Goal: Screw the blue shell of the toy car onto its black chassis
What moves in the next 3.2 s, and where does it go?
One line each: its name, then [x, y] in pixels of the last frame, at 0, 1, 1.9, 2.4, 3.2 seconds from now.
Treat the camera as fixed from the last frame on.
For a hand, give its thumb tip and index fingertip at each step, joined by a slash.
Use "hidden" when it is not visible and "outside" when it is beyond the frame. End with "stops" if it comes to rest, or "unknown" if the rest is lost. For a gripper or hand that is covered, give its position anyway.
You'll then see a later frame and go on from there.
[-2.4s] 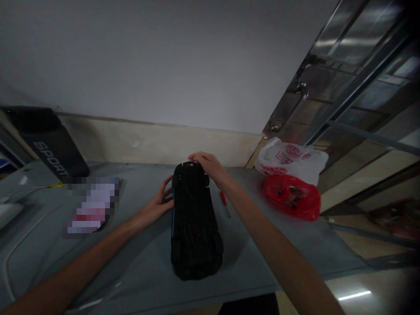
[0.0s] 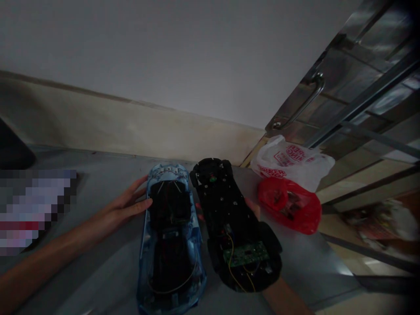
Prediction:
right hand: [251, 198]/[207, 200] [248, 196]/[214, 194] [251, 197]/[217, 194] stops

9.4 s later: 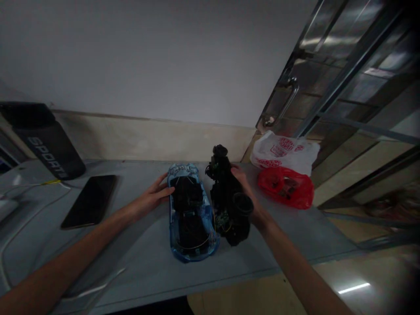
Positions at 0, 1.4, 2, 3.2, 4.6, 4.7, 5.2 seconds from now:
black toy car chassis: [228, 197] [191, 215] stops
left hand: [175, 187]/[173, 171] [171, 187]/[173, 173] [174, 190]/[172, 173] [150, 178]/[142, 159] [146, 185]/[144, 171] [146, 185]/[144, 171] [149, 186]/[146, 174]
right hand: [231, 168]/[220, 168] [179, 187]/[187, 179] [201, 181]/[204, 179] [210, 181]/[207, 179] [212, 183]/[208, 183] stops

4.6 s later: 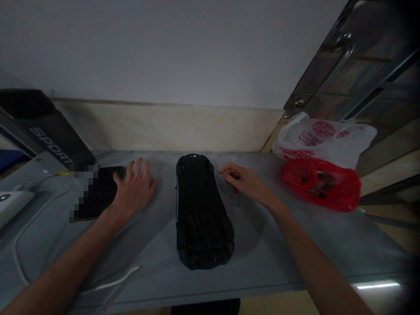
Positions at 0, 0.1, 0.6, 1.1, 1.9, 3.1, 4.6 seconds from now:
left hand: [153, 178]/[150, 163] [153, 178]/[150, 163] [156, 180]/[152, 166] [156, 180]/[152, 167] [157, 180]/[153, 167] [172, 181]/[175, 170] [186, 179]/[184, 168]
right hand: [225, 177]/[221, 176] [225, 177]/[221, 177] [225, 177]/[221, 176] [225, 177]/[221, 176] [225, 176]/[221, 177] [233, 194]/[232, 195] [217, 191]/[220, 192]

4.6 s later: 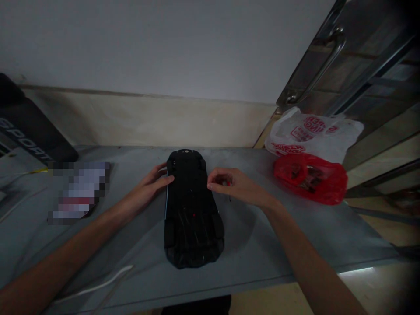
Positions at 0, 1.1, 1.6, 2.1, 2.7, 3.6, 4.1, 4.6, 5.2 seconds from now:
small red-handled screwdriver: [228, 184] [228, 184] [228, 184] [228, 184] [228, 184] [228, 184] [228, 184] [225, 179] [220, 173]
right hand: [207, 187]/[210, 189] [208, 184]/[207, 185] [208, 187]/[210, 186] [239, 171]/[239, 172] [240, 184]/[239, 186] [167, 188]/[168, 190] [166, 188]/[167, 190] [202, 161]/[199, 162] [220, 167]/[218, 163]

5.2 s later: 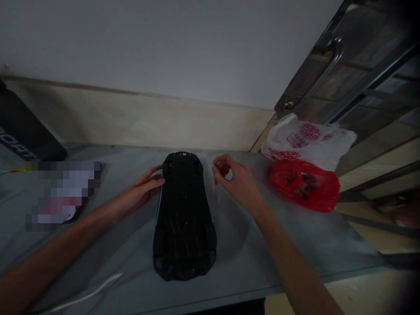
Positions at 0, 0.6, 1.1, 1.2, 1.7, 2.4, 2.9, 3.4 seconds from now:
right hand: [216, 171]/[214, 168] [221, 168]/[221, 163] [214, 173]/[219, 165] [212, 173]/[213, 166] [214, 174]/[208, 169] [213, 177]/[203, 164] [209, 177]/[203, 170] [209, 179]/[200, 172]

